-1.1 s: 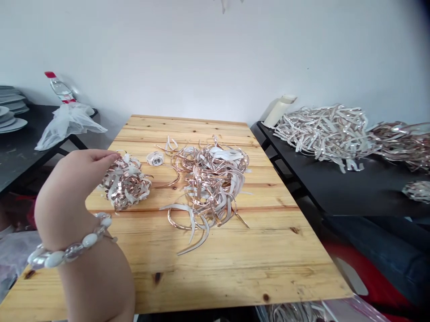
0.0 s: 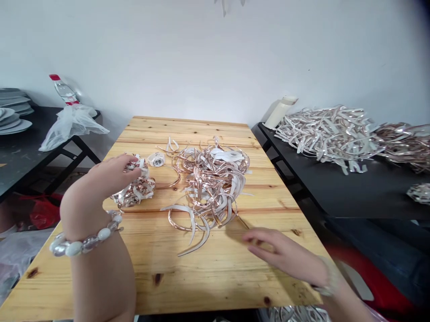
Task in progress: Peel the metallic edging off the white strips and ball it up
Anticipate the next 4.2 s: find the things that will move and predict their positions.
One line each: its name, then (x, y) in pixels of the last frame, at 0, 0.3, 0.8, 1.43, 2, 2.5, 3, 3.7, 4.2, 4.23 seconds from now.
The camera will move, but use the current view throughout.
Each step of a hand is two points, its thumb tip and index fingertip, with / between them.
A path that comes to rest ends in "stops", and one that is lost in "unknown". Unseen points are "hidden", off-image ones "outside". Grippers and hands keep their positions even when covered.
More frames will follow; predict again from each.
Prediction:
white strip with metallic edging: hidden (220, 208) (255, 199) (290, 131) (293, 151) (308, 157) (316, 151) (253, 157) (227, 170) (227, 170)
right hand: (248, 246)/(240, 240) (216, 213)/(218, 220) (246, 160)/(248, 158) (235, 154)/(236, 182) (235, 160)/(232, 189) (240, 161)/(238, 191) (247, 154)/(242, 186) (234, 156)/(236, 176) (227, 172)/(219, 169) (227, 172)/(220, 169)

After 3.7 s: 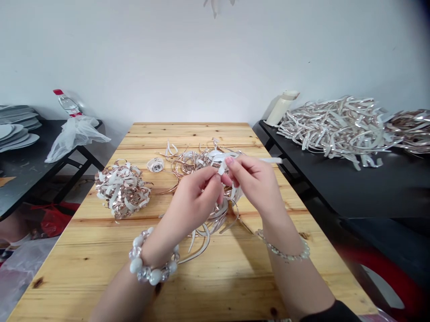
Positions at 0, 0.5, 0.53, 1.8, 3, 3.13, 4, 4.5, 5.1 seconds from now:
white strip with metallic edging: (245, 161) (218, 175) (218, 175) (239, 173) (259, 165) (269, 160) (262, 161) (225, 187) (220, 227)
peeled piece of metallic edging: hidden hidden hidden (214, 202) (219, 219) (259, 250) hidden hidden hidden
left hand: (219, 178)/(229, 192) (213, 183)/(212, 199) (214, 184)/(212, 199) (227, 196)/(234, 214) (226, 222)/(229, 237) (218, 238)/(228, 263) unknown
right hand: (225, 160)/(229, 181) (218, 178)/(211, 174) (219, 178)/(211, 175) (241, 155)/(236, 174) (275, 135)/(257, 159) (294, 129)/(275, 155) (271, 132)/(264, 159) (265, 246)/(246, 271) (222, 170)/(217, 168)

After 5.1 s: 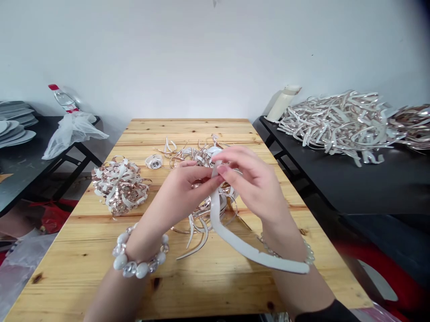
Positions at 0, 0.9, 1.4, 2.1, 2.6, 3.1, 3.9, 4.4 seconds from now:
white strip with metallic edging: (218, 224) (250, 225) (251, 224) (282, 225) (213, 169) (226, 168) (240, 169) (246, 169)
left hand: (222, 176)/(213, 193) (209, 178)/(206, 187) (209, 181)/(208, 192) (217, 185)/(220, 205) (208, 174)/(204, 186) (221, 182)/(224, 197) (235, 193)/(236, 207) (261, 218)/(259, 221)
right hand: (221, 166)/(216, 165) (224, 180)/(225, 192) (222, 180)/(217, 189) (228, 187)/(228, 202) (212, 173)/(217, 185) (224, 160)/(227, 178) (235, 153)/(236, 168) (235, 151)/(244, 156)

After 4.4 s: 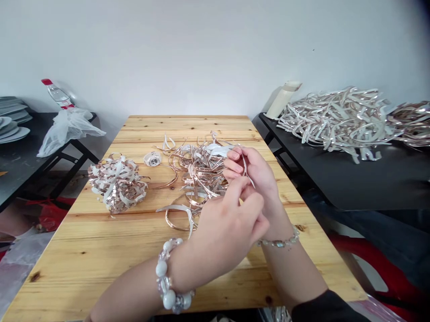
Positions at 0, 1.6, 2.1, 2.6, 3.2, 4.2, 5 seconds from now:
ball of peeled metallic edging: (117, 182) (117, 182) (130, 186) (118, 183) stops
white strip with metallic edging: (245, 165) (258, 148) (243, 152) (231, 154) (223, 173) (234, 149) (233, 152)
peeled piece of metallic edging: (251, 182) (198, 196) hidden hidden hidden hidden hidden
left hand: (259, 215)/(257, 217) (206, 186)/(220, 184) (133, 170)/(130, 161) (107, 158)/(116, 152) (208, 175)/(213, 170) (217, 177)/(224, 171) (218, 188)/(225, 192)
right hand: (234, 148)/(243, 152) (261, 127)/(252, 141) (245, 134)/(237, 146) (231, 138)/(224, 152) (230, 148)/(222, 178) (229, 154)/(226, 168) (230, 157)/(227, 171)

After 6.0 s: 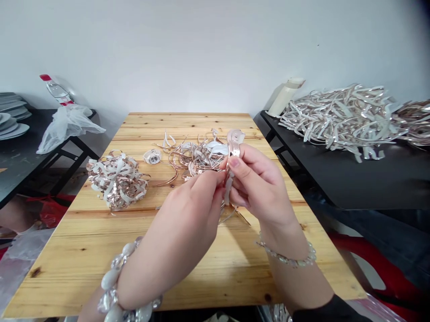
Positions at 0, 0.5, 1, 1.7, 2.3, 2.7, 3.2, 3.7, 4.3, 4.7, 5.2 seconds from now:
white strip with metallic edging: (233, 150) (233, 150) (233, 151) (236, 155) (240, 150) (218, 172) (214, 173) (214, 175) (214, 176) stops
left hand: (219, 190)/(225, 193) (217, 189)/(226, 190) (214, 189)/(222, 192) (222, 187)/(232, 179) (214, 178)/(223, 172) (210, 171)/(222, 172) (209, 160)/(221, 158) (207, 170)/(224, 163) (209, 176)/(224, 165) (208, 176)/(224, 163) (212, 176)/(231, 165)
right hand: (230, 155)/(227, 171) (229, 154)/(229, 171) (228, 153)/(229, 171) (239, 149)/(235, 168) (243, 148)/(233, 177) (224, 171)/(224, 173) (223, 182)/(215, 183) (219, 178)/(213, 181) (220, 183)/(216, 193) (218, 185)/(208, 185) (223, 184)/(211, 191)

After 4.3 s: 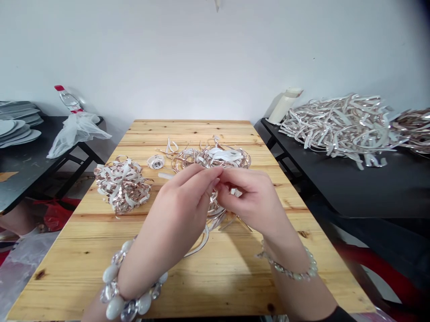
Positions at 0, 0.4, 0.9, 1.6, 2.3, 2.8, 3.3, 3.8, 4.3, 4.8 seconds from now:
white strip with metallic edging: (216, 182) (215, 183) (218, 184) (220, 184) (215, 177) (221, 160) (210, 143) (210, 145) (221, 141) (225, 142)
left hand: (212, 181)/(226, 171) (211, 181)/(226, 169) (214, 181)/(232, 171) (217, 184)/(234, 172) (210, 172)/(216, 166) (222, 177)/(232, 178) (220, 183)/(230, 171) (225, 188)/(236, 174) (229, 196)/(243, 180) (226, 190)/(240, 179)
right hand: (222, 188)/(218, 197) (220, 190)/(210, 190) (225, 189)/(213, 195) (227, 190)/(216, 196) (223, 180)/(217, 176) (236, 169)/(228, 164) (229, 175)/(222, 164) (233, 174)/(231, 171) (240, 176)/(241, 183) (247, 174)/(248, 180)

